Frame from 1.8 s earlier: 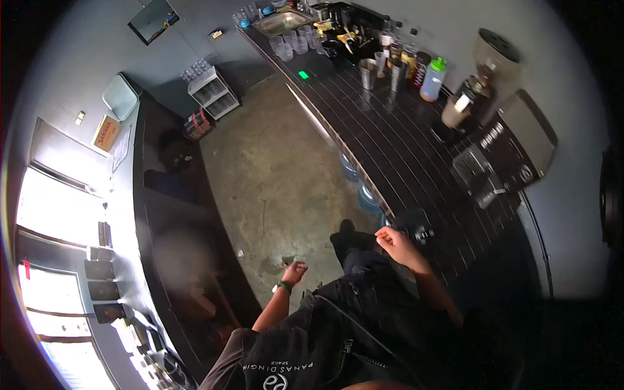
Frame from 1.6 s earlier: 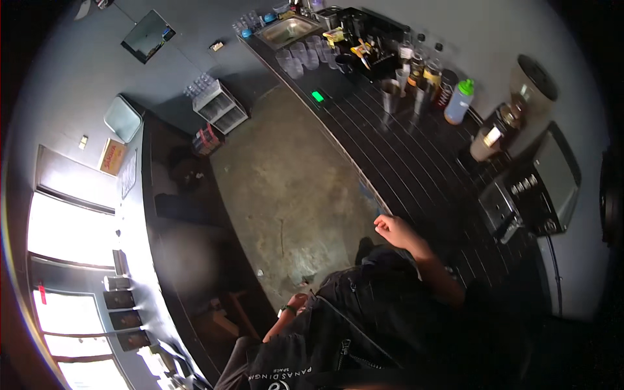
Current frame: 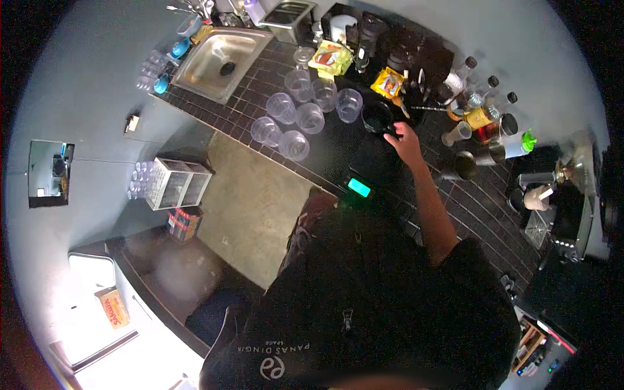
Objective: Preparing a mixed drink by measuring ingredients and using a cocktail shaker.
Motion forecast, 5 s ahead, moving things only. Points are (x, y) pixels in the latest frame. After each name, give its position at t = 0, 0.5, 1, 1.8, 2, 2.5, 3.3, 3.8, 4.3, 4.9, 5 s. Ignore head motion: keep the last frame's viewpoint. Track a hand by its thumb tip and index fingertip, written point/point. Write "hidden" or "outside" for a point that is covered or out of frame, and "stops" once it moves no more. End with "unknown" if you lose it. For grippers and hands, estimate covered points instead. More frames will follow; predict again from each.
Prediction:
black mug: (377, 118) (380, 118) (396, 135) (410, 147) (428, 169) (426, 175) stops
steel shaker tin: (460, 166) (460, 166) (460, 166) (460, 166) (460, 166) (460, 166) (460, 166) (463, 167) (467, 173) (467, 182) (465, 178)
left hand: (253, 281)/(253, 276) (276, 210)/(276, 208) (292, 239)/(292, 237) (287, 228)/(287, 225) (290, 235)/(289, 229) (289, 216)/(289, 212) (286, 224)/(287, 220) (289, 219)/(290, 215) (239, 260)/(242, 255) (296, 219)/(294, 216) (294, 223)/(291, 221)
right hand: (385, 137)/(395, 125) (379, 136)/(393, 131) (406, 152)/(410, 141) (406, 170)/(414, 159) (420, 184)/(433, 179) (421, 187)/(432, 182) (453, 201)/(464, 200) (449, 169)/(482, 162) (452, 176)/(482, 166) (454, 180)/(482, 177) (452, 179)/(481, 174)

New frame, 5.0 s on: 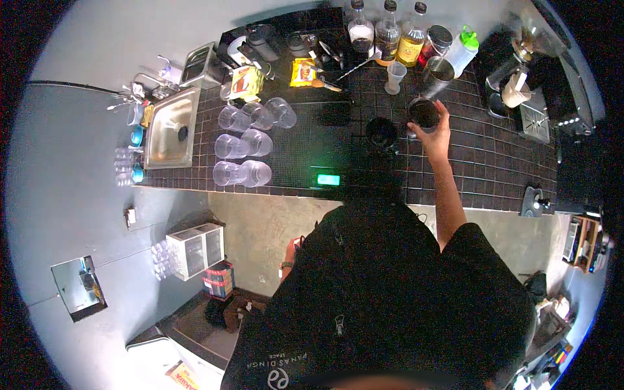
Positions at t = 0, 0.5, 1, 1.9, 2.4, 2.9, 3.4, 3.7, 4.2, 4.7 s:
steel shaker tin: (423, 115) (419, 148) (361, 234) (402, 170) (379, 176) (377, 214) (362, 230) (363, 237) (366, 229) (365, 231)
left hand: (303, 237)/(301, 235) (326, 245)/(308, 228) (390, 246)/(358, 222) (423, 192)/(387, 155) (408, 191)/(365, 170) (402, 223)/(355, 205) (387, 235)/(341, 227) (387, 241)/(344, 233) (388, 236)/(347, 225) (388, 236)/(348, 225)
right hand: (412, 123)/(438, 102) (414, 173)/(426, 120) (425, 228)/(415, 190) (451, 59)/(464, 43) (455, 23)/(468, 10) (355, 23)/(345, 12) (362, 16)/outside (391, 7)/(402, 2) (415, 16)/(401, 7) (391, 13)/outside

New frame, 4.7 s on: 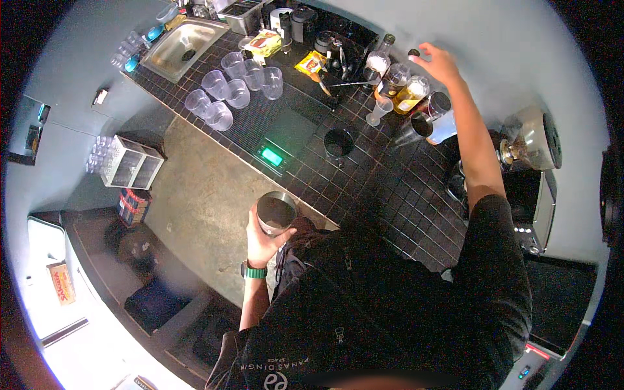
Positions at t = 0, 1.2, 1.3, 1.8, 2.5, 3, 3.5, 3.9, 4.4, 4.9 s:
steel shaker tin: (276, 213) (281, 207) (280, 205) (294, 204) (311, 177) (310, 171) (318, 174) stops
glass bottle of yellow syrup: (412, 94) (411, 93) (410, 90) (456, 68) (417, 225) (393, 213) (368, 209) (362, 207) (357, 210) (346, 207)
black bottle cap: hidden (433, 68) (430, 65) (493, 46) (458, 216) (421, 219) (375, 212) (371, 216) (367, 217) (365, 210)
left hand: (294, 230)/(264, 201) (294, 227)/(268, 193) (294, 226)/(269, 193) (306, 228)/(287, 187) (325, 198)/(308, 163) (324, 191)/(296, 156) (374, 229)/(389, 210) (372, 226)/(381, 212) (372, 227)/(375, 204) (363, 219)/(372, 205)
right hand: (412, 61)/(419, 49) (418, 72)/(431, 64) (416, 72)/(430, 67) (474, 46)/(484, 55) (427, 212)/(429, 209) (392, 210)/(399, 206) (353, 210)/(358, 198) (347, 209)/(349, 199) (343, 208)/(346, 194) (340, 204)/(343, 190)

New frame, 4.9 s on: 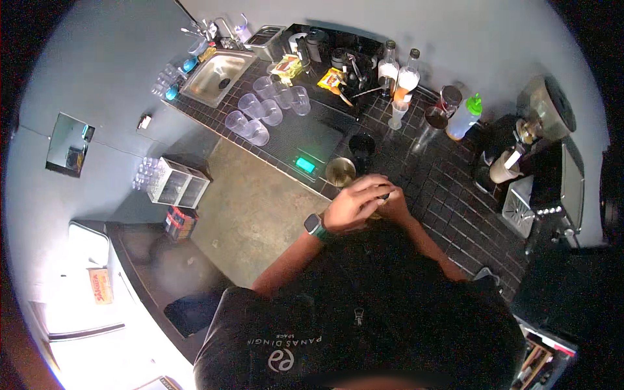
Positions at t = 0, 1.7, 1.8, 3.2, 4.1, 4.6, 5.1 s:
glass bottle of yellow syrup: (377, 207) (380, 202) (383, 201) (414, 204) (417, 209) stops
glass bottle of brown syrup: (407, 80) (407, 80) (407, 80) (407, 80) (418, 89) stops
left hand: (383, 205)/(390, 191) (373, 177)/(361, 176) (373, 175)/(362, 174) (412, 220)/(414, 191) (413, 222)/(417, 195) (414, 225)/(419, 199) (413, 223)/(419, 193)
right hand: (368, 201)/(371, 188) (368, 198)/(375, 189) (374, 193)/(381, 187) (438, 203)/(428, 172) (420, 65)/(431, 60) (387, 55)/(392, 50) (400, 34)/(410, 28)

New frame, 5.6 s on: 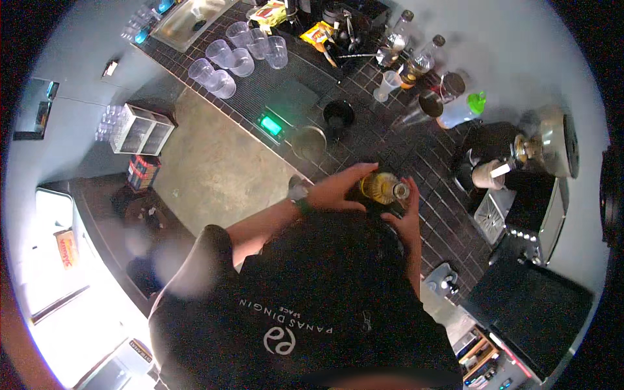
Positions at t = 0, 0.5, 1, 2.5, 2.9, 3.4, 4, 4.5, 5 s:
glass bottle of yellow syrup: (383, 188) (381, 179) (380, 178) (417, 173) (413, 64) (320, 50) (327, 33) (321, 37) (326, 35)
clear plastic measuring cup: (387, 86) (387, 86) (387, 86) (234, 91) (167, 118) (171, 103) (168, 97) (178, 96) (190, 93)
left hand: (365, 209)/(376, 167) (317, 169)/(287, 128) (326, 160)/(296, 121) (244, 97)/(248, 51) (156, 114)/(212, 54) (162, 98)/(214, 37) (167, 96)/(210, 33) (181, 100)/(215, 40) (189, 98)/(226, 41)
right hand: (380, 214)/(409, 178) (367, 193)/(383, 166) (366, 190)/(380, 166) (404, 176)/(432, 156) (386, 92)/(441, 19) (352, 89)/outside (389, 73)/outside (378, 68)/outside (383, 71)/outside

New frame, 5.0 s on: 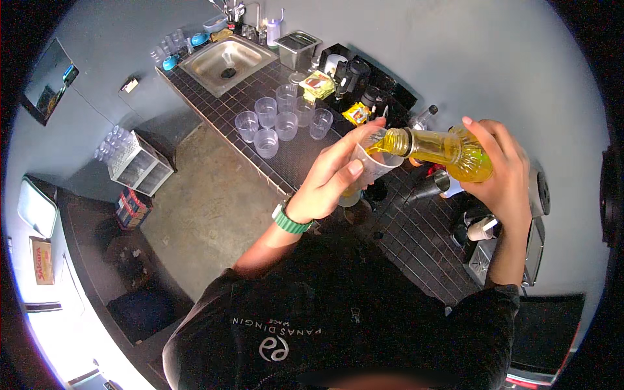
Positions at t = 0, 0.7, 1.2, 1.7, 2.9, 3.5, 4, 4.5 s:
glass bottle of yellow syrup: (449, 150) (451, 151) (455, 141) (457, 140) (437, 190) (409, 171) stops
clear plastic measuring cup: (371, 163) (375, 162) (378, 137) (380, 127) (327, 201) (316, 227) (324, 220) (332, 209)
left hand: (360, 164)/(375, 125) (372, 167)/(383, 122) (370, 127)/(391, 103) (380, 132)/(377, 84) (328, 223)/(319, 182) (323, 243)/(306, 215) (329, 228)/(317, 208) (331, 214)/(329, 197)
right hand: (465, 173)/(465, 119) (465, 173)/(467, 120) (451, 168)/(467, 111) (449, 167)/(468, 111) (426, 191)/(451, 173) (396, 171)/(420, 161) (394, 250)/(401, 242) (402, 246)/(408, 242)

